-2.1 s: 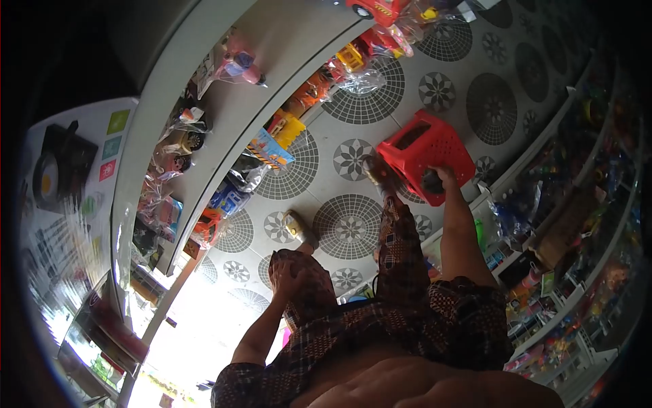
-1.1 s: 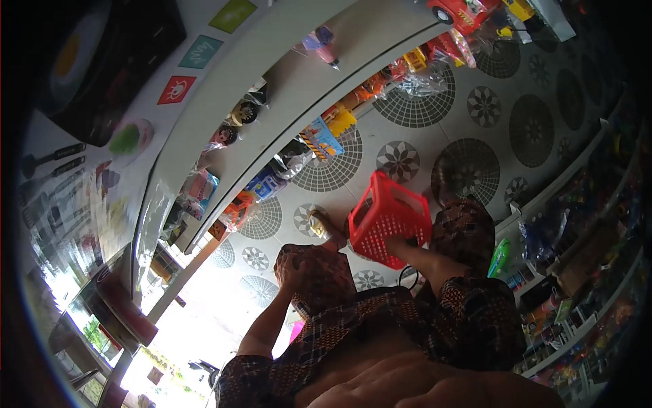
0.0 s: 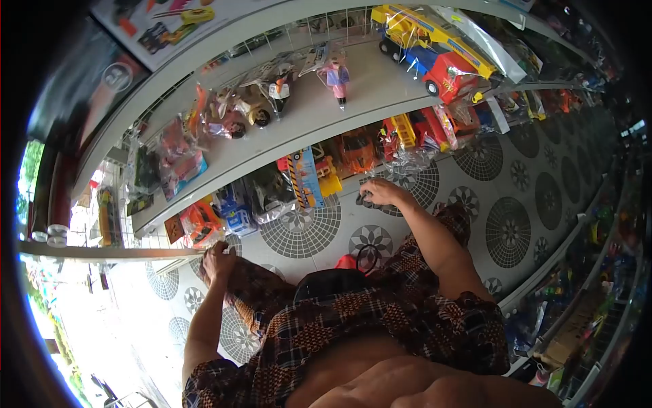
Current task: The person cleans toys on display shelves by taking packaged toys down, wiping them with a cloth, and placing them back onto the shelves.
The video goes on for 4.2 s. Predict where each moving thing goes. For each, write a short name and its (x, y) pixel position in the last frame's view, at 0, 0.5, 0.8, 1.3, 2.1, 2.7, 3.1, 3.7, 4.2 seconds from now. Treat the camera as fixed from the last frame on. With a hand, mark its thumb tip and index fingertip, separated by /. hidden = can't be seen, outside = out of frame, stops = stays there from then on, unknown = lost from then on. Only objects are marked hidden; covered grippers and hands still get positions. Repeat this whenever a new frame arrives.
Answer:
grey cleaning cloth: (365, 199) (339, 242) (353, 250) (344, 211) (410, 117) (370, 121) (358, 111) (332, 138) (359, 146)
bagged pink toy scooter: (336, 78) (336, 78) (336, 78) (336, 78) (333, 72) (341, 120) (329, 118) (316, 104) (344, 74)
left hand: (233, 248)/(227, 246) (329, 256)/(312, 227) (338, 258)/(337, 245) (347, 226)/(345, 209) (356, 79)/(322, 73) (343, 139)/(335, 118) (342, 140)/(330, 113) (315, 129)/(301, 104) (357, 88)/(338, 77)
right hand: (364, 200)/(362, 193) (341, 242)/(337, 233) (352, 245)/(349, 239) (353, 207)/(342, 197) (409, 121)/(409, 106) (371, 138)/(362, 122) (358, 129)/(351, 109) (339, 152)/(325, 129) (367, 152)/(364, 139)

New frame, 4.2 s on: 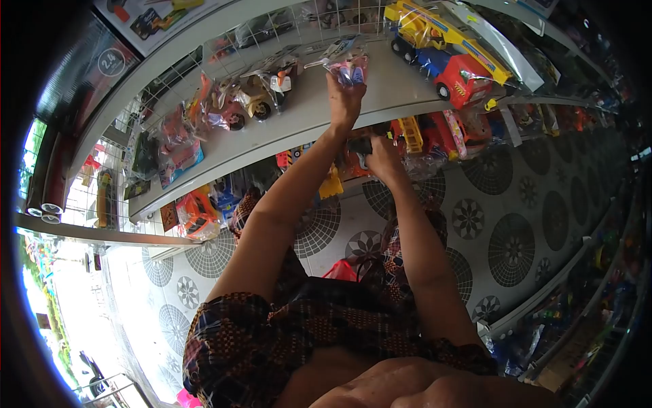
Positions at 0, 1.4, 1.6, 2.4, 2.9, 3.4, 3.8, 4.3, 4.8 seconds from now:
grey cleaning cloth: (361, 147) (354, 156) (363, 138) (290, 188) (347, 149) (367, 147) (365, 148) (355, 152) (354, 151)
bagged black and white toy scooter: (280, 84) (279, 84) (282, 107) (269, 163) (289, 119) (304, 86) (312, 82) stops
left hand: (362, 85)/(343, 73) (291, 96)/(273, 94) (286, 128)/(274, 124) (269, 191)/(273, 180) (299, 142)/(284, 142) (318, 97)/(298, 95) (330, 98)/(301, 92) (268, 100)/(241, 103) (263, 120)/(244, 115)
right hand: (369, 154)/(366, 141) (362, 163)/(359, 147) (361, 143)/(366, 123) (304, 211)/(283, 197) (350, 159)/(355, 133) (372, 159)/(378, 131) (370, 160)/(375, 133) (361, 161)/(361, 137) (357, 161)/(361, 136)

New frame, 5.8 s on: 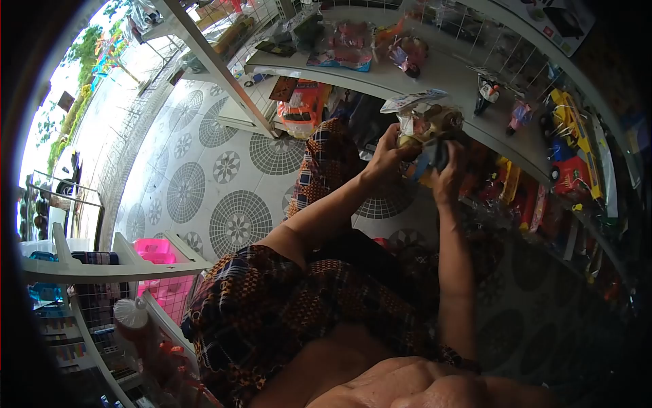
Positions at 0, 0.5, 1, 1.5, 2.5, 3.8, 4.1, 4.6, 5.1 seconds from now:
grey cleaning cloth: (433, 156) (442, 155) (477, 163) (486, 164) (482, 164) (475, 162) (472, 157) (476, 149) (470, 138)
bagged cream toy scooter: (428, 122) (431, 116) (440, 71) (451, 68) (449, 67) stops
bagged pink toy scooter: (407, 56) (407, 56) (407, 56) (407, 56) (407, 56) (405, 53) (400, 53) (383, 89) (418, 135)
left hand: (418, 147)/(415, 128) (420, 137)/(422, 125) (441, 91)/(429, 75) (455, 85)/(441, 72) (447, 83)/(439, 65) (415, 64)/(385, 59) (409, 61)/(391, 56) (379, 102)/(376, 86) (411, 158)/(411, 128)
right hand: (437, 163)/(446, 141) (459, 150)/(454, 139) (486, 164)/(491, 153) (493, 166)/(499, 155) (487, 165)/(491, 155) (478, 163)/(481, 152) (473, 156)/(476, 146) (475, 149)/(482, 139) (449, 148)/(464, 132)

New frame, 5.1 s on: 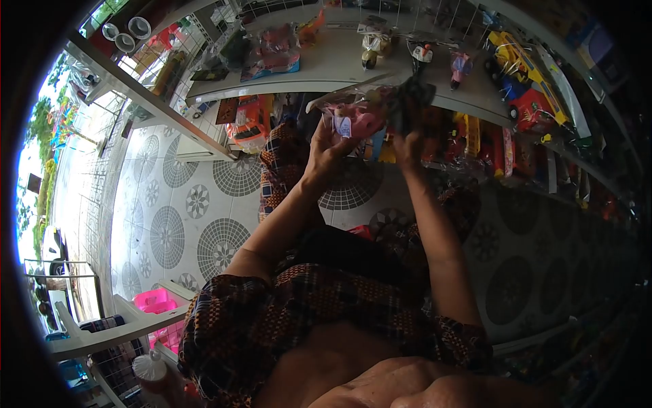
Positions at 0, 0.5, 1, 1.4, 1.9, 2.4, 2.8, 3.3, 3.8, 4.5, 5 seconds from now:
grey cleaning cloth: (410, 102) (402, 116) (397, 117) (425, 134) (429, 130) (429, 128) (419, 126) (412, 127) (404, 129) (403, 129) (388, 114)
bagged pink toy scooter: (354, 115) (371, 132) (378, 142) (353, 121) (308, 51) (337, 42) stops
bagged orange toy helicopter: (310, 30) (310, 30) (310, 30) (310, 30) (310, 30) (310, 30) (310, 30) (310, 30) (309, 29) (305, 37) (289, 68)
left hand: (353, 139)/(347, 111) (354, 142)/(379, 138) (359, 157)/(381, 155) (322, 139)/(335, 121) (313, 67)/(298, 54) (347, 50)/(329, 41) (352, 56)/(331, 44) (337, 62)/(321, 48) (310, 40)/(289, 36) (289, 44)/(288, 46) (258, 89)/(264, 81)
right hand: (391, 118)/(402, 98) (399, 141)/(402, 117) (391, 143)/(391, 115) (423, 140)/(423, 126) (432, 128)/(436, 125) (431, 135)/(438, 124) (422, 133)/(425, 118) (413, 136)/(415, 117) (406, 137)/(408, 120) (404, 136)/(404, 119) (386, 117)/(390, 104)

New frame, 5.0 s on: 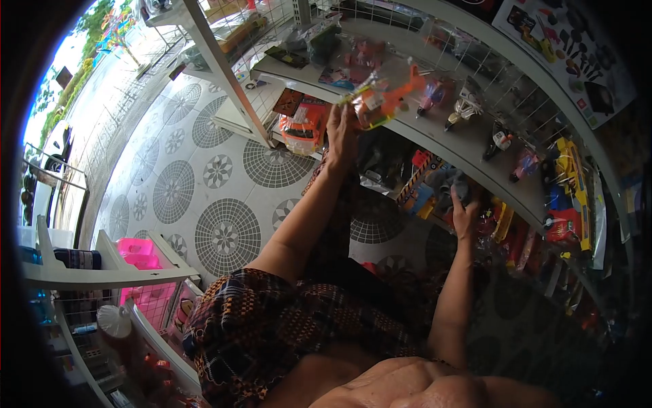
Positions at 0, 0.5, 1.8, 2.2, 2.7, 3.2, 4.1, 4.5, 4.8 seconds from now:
grey cleaning cloth: (453, 188) (421, 190) (437, 218) (470, 205) (470, 205) (469, 204) (447, 200) (429, 183) (396, 115)
bagged orange toy helicopter: (385, 100) (424, 167) (428, 191) (365, 72) (405, 75) (410, 78) stops
pink toy pack with blue card: (354, 64) (354, 64) (354, 64) (354, 64) (354, 64) (354, 64) (361, 64) (335, 80) (327, 83)
left hand: (347, 107)/(354, 100) (412, 180)/(420, 174) (396, 188)/(406, 176) (357, 91)/(356, 78) (410, 85)/(392, 78) (398, 103)/(388, 77) (348, 69)/(347, 75) (313, 87)/(313, 90) (309, 87)/(308, 89)
right hand: (451, 191)/(458, 179) (415, 209)/(416, 184) (462, 205)/(453, 190) (489, 209)/(486, 193) (488, 207)/(486, 193) (487, 206)/(482, 193) (460, 197)/(456, 187) (445, 179)/(443, 169) (393, 113)/(393, 102)

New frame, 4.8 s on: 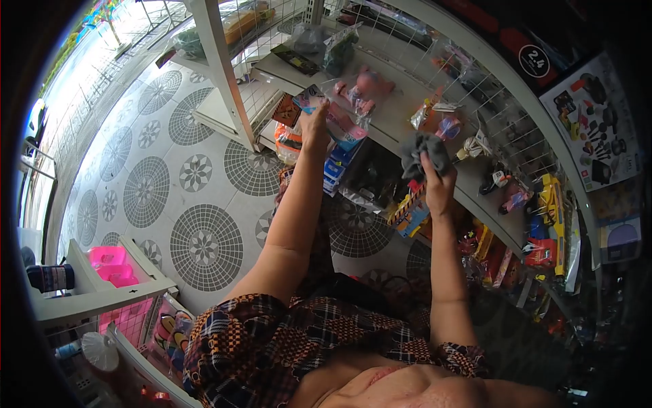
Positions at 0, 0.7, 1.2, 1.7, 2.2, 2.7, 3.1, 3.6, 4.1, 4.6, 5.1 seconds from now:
grey cleaning cloth: (426, 157) (372, 76) (393, 143) (400, 215) (396, 213) (403, 217) (434, 164) (411, 169) (417, 208) (447, 212) (429, 216)
pink toy pack with blue card: (348, 103) (337, 104) (359, 88) (382, 88) stops
bagged green toy military vehicle: (339, 53) (339, 53) (339, 53) (339, 53) (342, 51) (328, 63) (389, 126) (390, 145) (405, 161) (341, 83) (349, 48)
left hand: (324, 101)/(319, 102) (329, 109)/(325, 100) (354, 93)/(349, 89) (337, 72)/(325, 77) (332, 56)/(324, 56) (292, 76)/(299, 78) (346, 124)/(353, 130) (358, 136)/(365, 141) (361, 142)/(368, 142) (301, 83)/(309, 83) (336, 49)/(333, 53)
right hand: (424, 156)/(424, 143) (375, 86)/(371, 73) (406, 151)/(394, 129) (406, 220)/(397, 204) (403, 220)/(394, 204) (409, 222)/(407, 206) (425, 189)/(436, 163) (408, 190)/(404, 159) (434, 198)/(427, 188) (472, 211)/(465, 196) (449, 210)/(442, 201)

